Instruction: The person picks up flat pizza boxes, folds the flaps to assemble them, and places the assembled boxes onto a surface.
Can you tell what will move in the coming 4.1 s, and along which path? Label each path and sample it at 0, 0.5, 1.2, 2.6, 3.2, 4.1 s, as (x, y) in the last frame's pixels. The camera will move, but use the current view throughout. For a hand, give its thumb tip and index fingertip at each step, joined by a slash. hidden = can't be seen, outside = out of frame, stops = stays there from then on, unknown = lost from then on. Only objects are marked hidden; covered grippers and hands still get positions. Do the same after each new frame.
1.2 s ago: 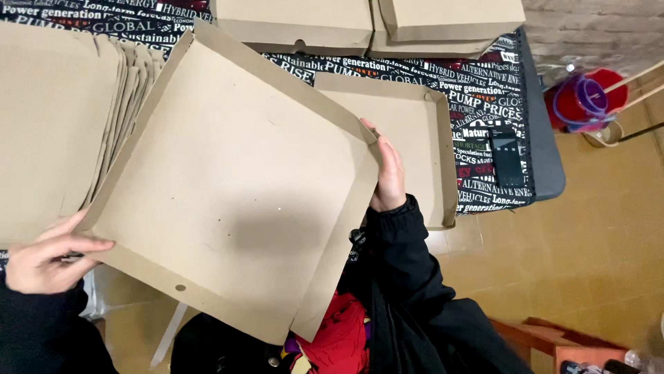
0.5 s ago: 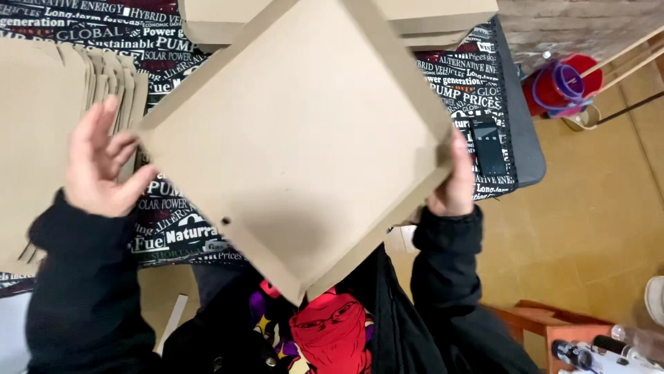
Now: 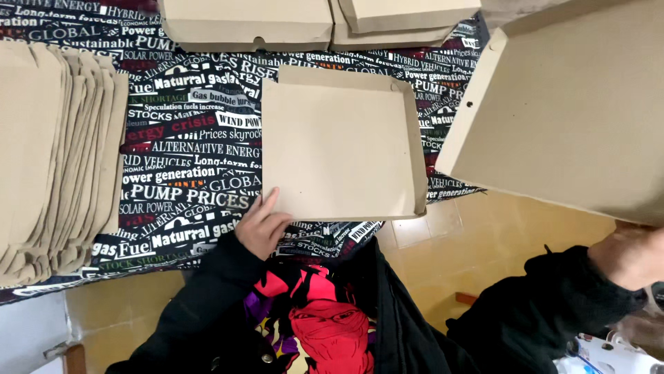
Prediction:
brown cardboard pizza box lid: (581, 114) (510, 119) (341, 134) (344, 139) (293, 93) outside
brown cardboard pizza box base: (340, 145) (353, 135) (335, 132) hidden hidden hidden
left hand: (292, 222)/(288, 220) (291, 194)/(285, 201) (272, 190)/(260, 183) (303, 64)/(279, 51) outside/(193, 8) (222, 31)/outside
right hand: outside (601, 163)/(614, 137) (257, 195)/(267, 170) (415, 197)/(414, 183) (389, 147)/(385, 126) (408, 125)/(415, 110)

